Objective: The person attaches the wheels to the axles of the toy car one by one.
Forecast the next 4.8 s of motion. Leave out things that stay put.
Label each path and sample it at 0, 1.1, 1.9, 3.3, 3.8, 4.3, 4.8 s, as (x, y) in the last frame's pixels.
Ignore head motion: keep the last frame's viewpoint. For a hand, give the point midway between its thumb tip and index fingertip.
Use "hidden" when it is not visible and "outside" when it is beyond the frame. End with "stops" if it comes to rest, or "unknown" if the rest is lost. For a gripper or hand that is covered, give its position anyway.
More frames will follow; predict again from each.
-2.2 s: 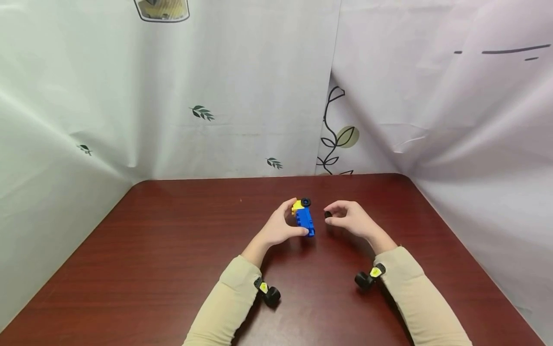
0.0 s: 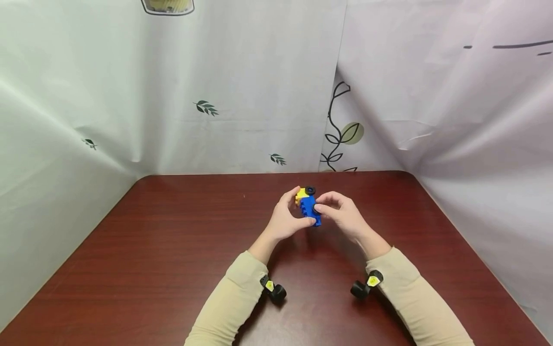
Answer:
small black toy wheel: (315, 209) (316, 209) (317, 210) (311, 197) (314, 193) hidden hidden
left hand: (304, 203) (304, 202) (305, 202) (294, 198) (289, 194) (287, 193) (287, 199)
right hand: (313, 205) (314, 194) (315, 193) (313, 208) (316, 203) (325, 199) (323, 208)

